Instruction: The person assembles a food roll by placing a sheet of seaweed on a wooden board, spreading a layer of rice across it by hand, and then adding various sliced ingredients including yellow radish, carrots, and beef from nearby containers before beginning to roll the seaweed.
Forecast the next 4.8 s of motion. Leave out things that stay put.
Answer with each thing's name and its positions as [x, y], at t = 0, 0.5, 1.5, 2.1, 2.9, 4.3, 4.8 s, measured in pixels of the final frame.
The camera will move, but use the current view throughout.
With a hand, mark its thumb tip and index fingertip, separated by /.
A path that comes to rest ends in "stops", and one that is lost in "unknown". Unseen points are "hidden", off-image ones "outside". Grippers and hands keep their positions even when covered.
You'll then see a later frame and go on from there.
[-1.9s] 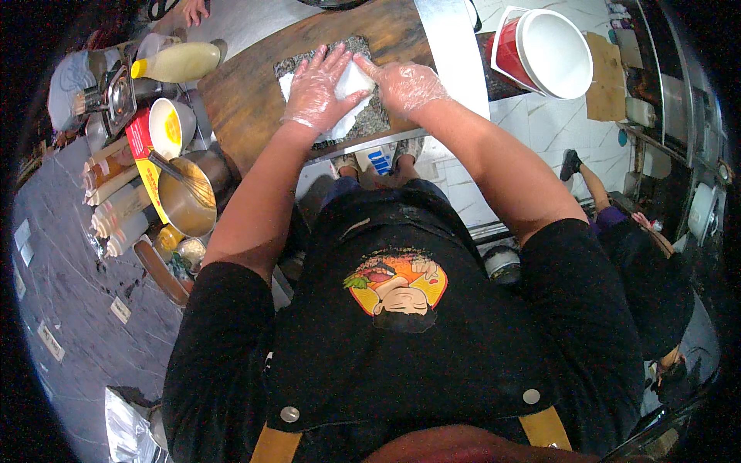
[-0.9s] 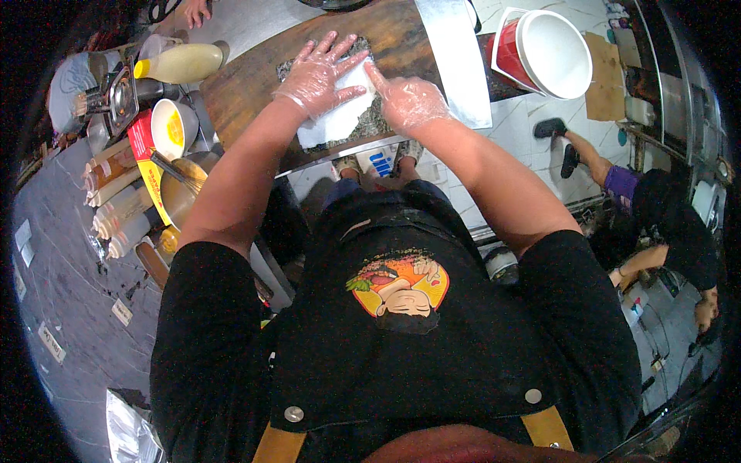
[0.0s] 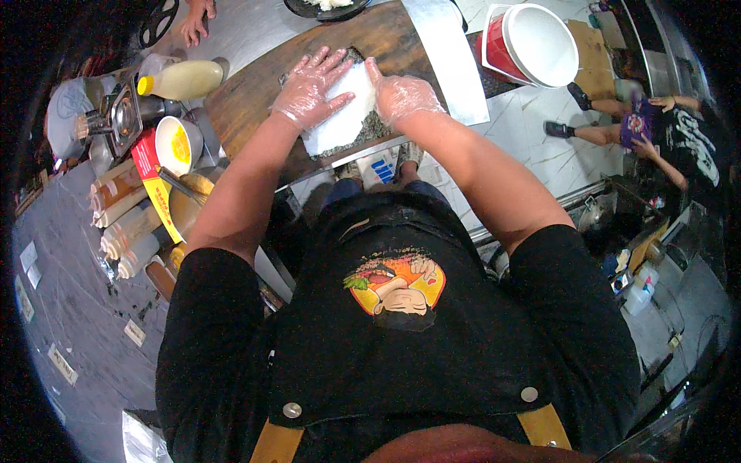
left hand: [350, 94]/[350, 59] [351, 94]/[351, 59] [370, 95]/[361, 53] [368, 122]/[373, 80] [363, 129]/[353, 82] [350, 137]/[342, 92] [359, 124]/[349, 81]
right hand: [387, 95]/[374, 61] [388, 90]/[373, 58] [411, 100]/[405, 68] [388, 114]/[382, 80] [393, 128]/[376, 94] [375, 123]/[364, 89] [388, 119]/[389, 85]

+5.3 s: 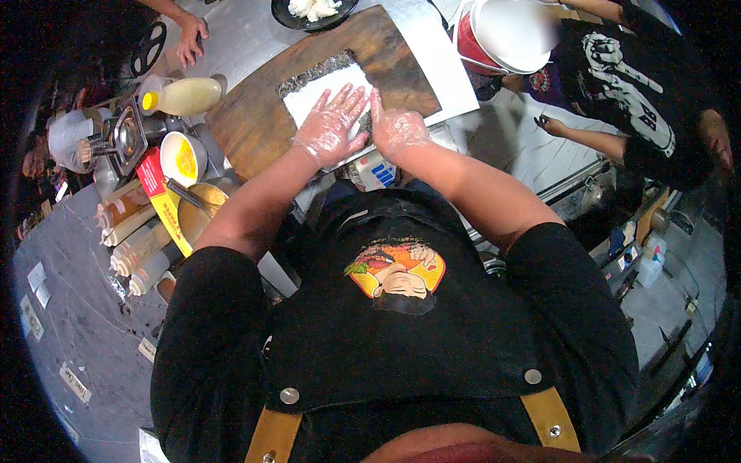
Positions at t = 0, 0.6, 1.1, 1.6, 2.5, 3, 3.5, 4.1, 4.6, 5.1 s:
small clump of white rice: hidden hidden hidden hidden hidden [444, 100] [351, 129] [364, 120] [370, 115] hidden
left hand: [363, 134]/[365, 95] [359, 127]/[349, 86] [360, 126]/[350, 86] [362, 128]/[353, 86] [405, 127]/[406, 87] [392, 117]/[389, 88] [345, 142]/[339, 127] [366, 127]/[358, 122] [362, 120]/[362, 120] [367, 131]/[359, 124]
right hand: [383, 124]/[380, 91] [391, 116]/[374, 84] [389, 109]/[370, 78] [396, 96]/[396, 84] [424, 101]/[419, 93] [442, 107]/[441, 100] [369, 126]/[356, 115] [365, 125]/[362, 113] [367, 124]/[364, 111] [347, 25]/[350, 6]

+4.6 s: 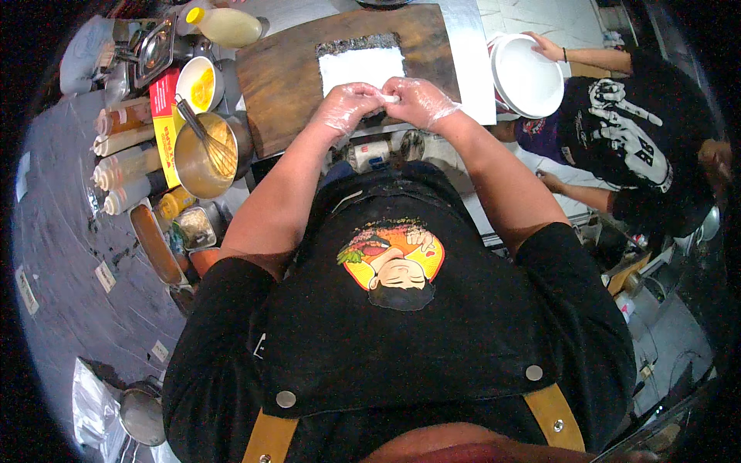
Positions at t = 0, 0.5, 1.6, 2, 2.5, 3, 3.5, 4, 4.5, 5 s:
left hand: [381, 101]/[380, 101] [381, 113]/[374, 105] [372, 118]/[371, 110] [369, 116]/[368, 112] [367, 111]/[368, 106] [374, 111]/[373, 99] [427, 109]/[437, 76] [429, 86]/[435, 68] [370, 133]/[381, 101] [358, 133]/[378, 115]
right hand: [385, 105]/[385, 93] [396, 14]/outside [382, 114]/[381, 107] [383, 112]/[384, 107] [385, 106]/[384, 105] [394, 100]/[394, 97] [445, 106]/[444, 106] [447, 116]/[444, 115] [395, 137]/[388, 110] [403, 134]/[384, 116]

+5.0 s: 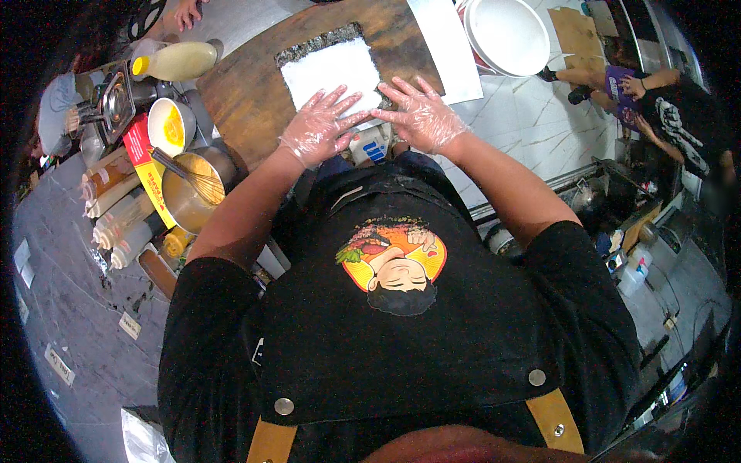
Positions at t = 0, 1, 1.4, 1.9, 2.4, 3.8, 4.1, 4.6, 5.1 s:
small clump of white rice: hidden hidden hidden outside [377, 95] hidden hidden hidden hidden
left hand: [350, 134]/[368, 110] [363, 136]/[380, 109] [354, 135]/[350, 111] [341, 135]/[333, 118] [362, 115]/[359, 95] [376, 120]/[376, 78] [368, 123]/[371, 78] [362, 124]/[380, 83] [354, 125]/[382, 92]
right hand: [400, 128]/[375, 110] [401, 53]/[394, 43] outside outside [385, 90]/[386, 80] [384, 117]/[387, 75] [378, 121]/[381, 78] [387, 122]/[391, 77] [392, 118]/[389, 72]

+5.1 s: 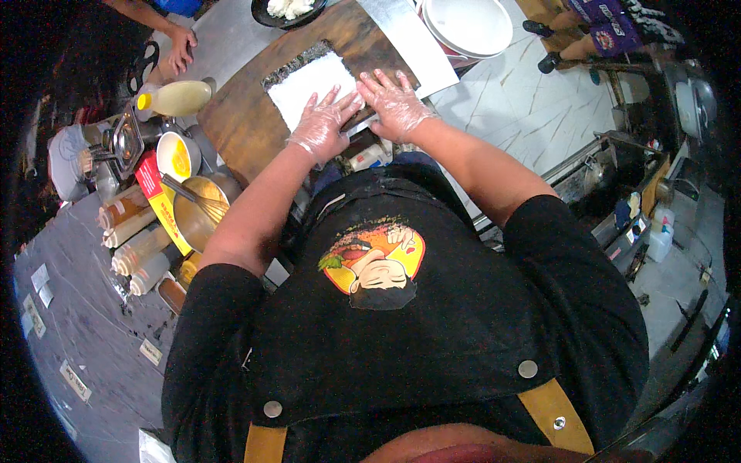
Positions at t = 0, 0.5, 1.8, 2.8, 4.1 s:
left hand: [342, 134]/[360, 99] [348, 140]/[365, 103] [347, 132]/[346, 89] [314, 176]/[297, 155] outside
right hand: [375, 121]/[362, 81] [381, 126]/[366, 89] [377, 126]/[359, 88] [378, 117]/[358, 80] [347, 163]/[320, 143]

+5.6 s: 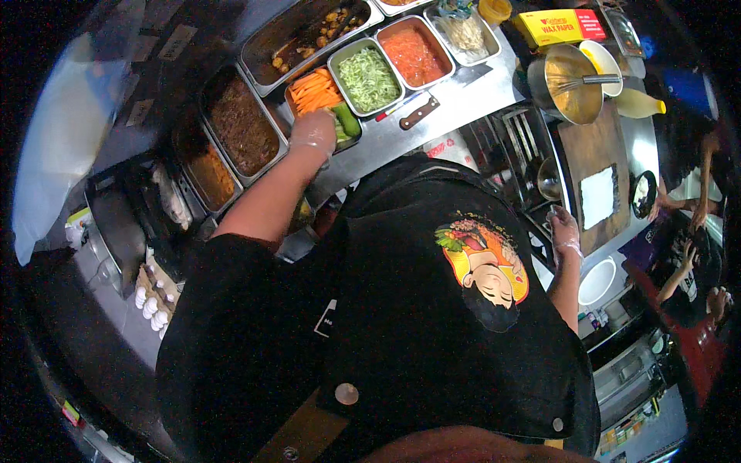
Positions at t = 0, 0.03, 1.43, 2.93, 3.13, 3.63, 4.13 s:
pale green cucumber stick: hidden hidden [318, 121] hidden hidden [517, 146] [597, 217]
pale green cucumber stick: hidden hidden hidden hidden hidden [508, 136] [582, 180]
left hand: [326, 123]/[324, 124] [326, 123]/[325, 124] [317, 130]/[311, 128] [318, 111]/[316, 114] [313, 119]/[317, 123] [511, 140]/[504, 144] [579, 177]/[577, 172]
right hand: [552, 216]/[555, 207] [551, 217]/[554, 208] [538, 208]/[541, 201] [538, 197]/[540, 188] [527, 192]/[532, 184] [514, 165]/[506, 168] [594, 229]/[589, 228]

